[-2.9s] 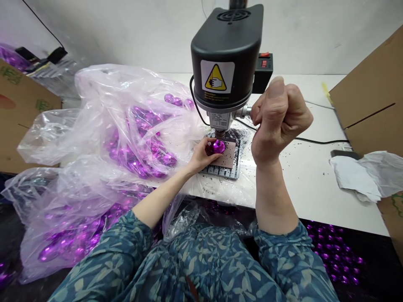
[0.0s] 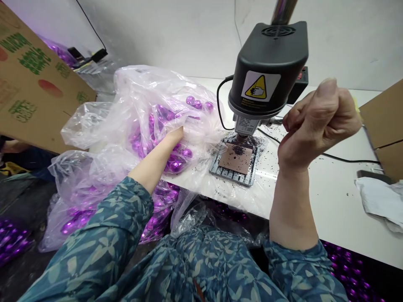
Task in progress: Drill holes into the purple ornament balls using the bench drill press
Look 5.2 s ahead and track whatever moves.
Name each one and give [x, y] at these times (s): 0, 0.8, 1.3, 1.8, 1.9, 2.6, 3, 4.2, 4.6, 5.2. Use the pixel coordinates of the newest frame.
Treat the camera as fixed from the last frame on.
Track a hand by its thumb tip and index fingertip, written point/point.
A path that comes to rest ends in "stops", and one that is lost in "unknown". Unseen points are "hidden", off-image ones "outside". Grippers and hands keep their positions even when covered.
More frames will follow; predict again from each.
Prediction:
drill press feed lever: [283, 122] [289, 124] [292, 126] [293, 125] [292, 125] [282, 129] [281, 129] [281, 120] [283, 117] [284, 116]
purple ornament ball: hidden [226, 155] [232, 153] [237, 156] [237, 156] [238, 156] [238, 156] hidden hidden hidden
right hand: [336, 80]/[304, 126] [329, 95]/[302, 132] [331, 97]/[303, 133] [330, 99]/[304, 134] [328, 100]/[303, 135] [285, 142]/[282, 163] [280, 149]/[279, 167] [340, 62]/[304, 109] [340, 61]/[304, 112] [343, 61]/[304, 110]

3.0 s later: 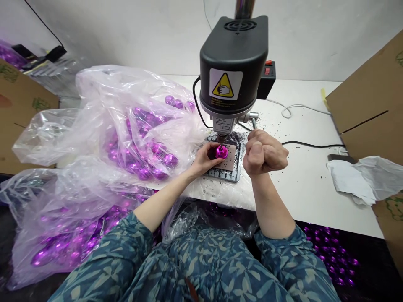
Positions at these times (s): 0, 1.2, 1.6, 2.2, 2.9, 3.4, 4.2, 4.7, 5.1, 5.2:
drill press feed lever: [254, 124] [251, 116] [252, 113] [253, 111] [257, 118] [259, 119] [259, 119] [255, 122] stops
purple ornament ball: hidden hidden hidden [182, 135] [208, 153] [214, 149] [221, 152] stops
left hand: [226, 159]/[220, 146] [193, 160]/[204, 155] unknown
right hand: [254, 145]/[257, 161] [294, 54]/[271, 103] [295, 53]/[272, 106] [297, 53]/[271, 104] [295, 63]/[273, 109] [296, 65]/[274, 112] [295, 72]/[274, 117] [265, 127]/[262, 153] [255, 139]/[258, 159] [253, 143]/[257, 161]

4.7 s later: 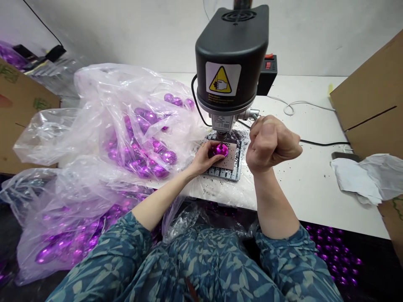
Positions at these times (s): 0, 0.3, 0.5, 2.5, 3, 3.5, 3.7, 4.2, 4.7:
drill press feed lever: [255, 118] [255, 120] [255, 121] [252, 100] [253, 104] [251, 109] [250, 110] [249, 112] [250, 115]
purple ornament ball: hidden hidden hidden hidden hidden hidden [180, 145] [208, 148] [210, 153]
right hand: [265, 124]/[263, 151] [255, 137]/[259, 157] [253, 141]/[258, 160] [287, 63]/[284, 122] [287, 60]/[273, 118] [290, 59]/[274, 119] [290, 62]/[273, 120] [289, 71]/[271, 122] [290, 76]/[270, 122]

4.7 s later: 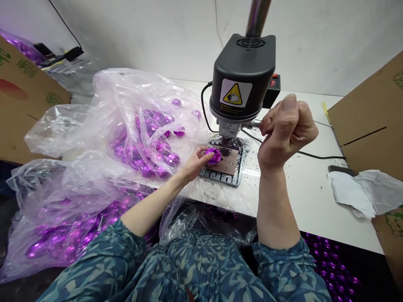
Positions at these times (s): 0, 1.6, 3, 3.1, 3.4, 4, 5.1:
drill press feed lever: [257, 125] [271, 130] [263, 125] [262, 124] [263, 124] [265, 124] [259, 129]
purple ornament ball: [179, 132] [179, 132] [214, 151] [211, 151] [214, 152] [224, 156] [224, 157]
left hand: [215, 153]/[211, 150] [264, 249]/[275, 248] [216, 149]/[214, 146] [213, 148]/[211, 145] [214, 152]/[211, 146] [224, 163]/[221, 150] [226, 163]/[221, 150]
right hand: [292, 98]/[273, 133] [292, 108]/[266, 130] [285, 110]/[273, 141] [283, 110]/[272, 141] [287, 107]/[274, 139] [297, 88]/[282, 122] [259, 141]/[263, 161]

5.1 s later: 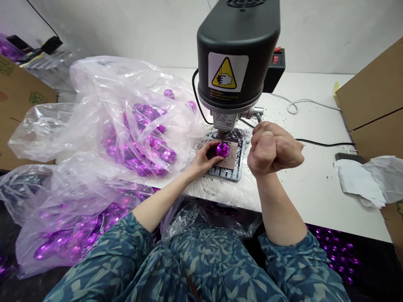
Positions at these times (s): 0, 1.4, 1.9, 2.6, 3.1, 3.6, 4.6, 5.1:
drill press feed lever: [259, 118] [254, 110] [256, 104] [258, 111] [262, 111] [263, 111] [259, 120] [262, 114]
purple ornament ball: [191, 107] [191, 107] [188, 121] [184, 144] [215, 147] [222, 150] [222, 150] [219, 160]
left hand: [225, 157]/[220, 143] [192, 151]/[191, 150] unknown
right hand: [260, 134]/[264, 157] [304, 49]/[281, 115] [300, 61]/[279, 119] [299, 72]/[278, 124] [298, 79]/[278, 127] [295, 85]/[279, 130] [257, 142]/[262, 161] [300, 48]/[282, 108]

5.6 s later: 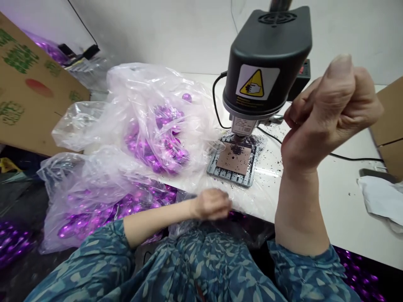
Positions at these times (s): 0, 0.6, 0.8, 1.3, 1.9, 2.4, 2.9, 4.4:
drill press feed lever: [282, 118] [284, 120] [287, 121] [292, 121] [289, 121] [283, 125] [279, 130] [284, 121]
purple ornament ball: hidden [190, 136] [208, 152] [229, 151] [235, 155] [235, 155] [234, 155] hidden
left hand: [226, 201]/[229, 199] [192, 143]/[189, 139] [212, 151]/[214, 143] [232, 157]/[227, 143] [238, 163]/[234, 148] stops
right hand: [342, 60]/[310, 113] [342, 66]/[312, 120] [345, 66]/[310, 120] [342, 72]/[313, 124] [333, 86]/[305, 133] [296, 137]/[288, 163] [274, 152]/[276, 171] [339, 72]/[308, 123]

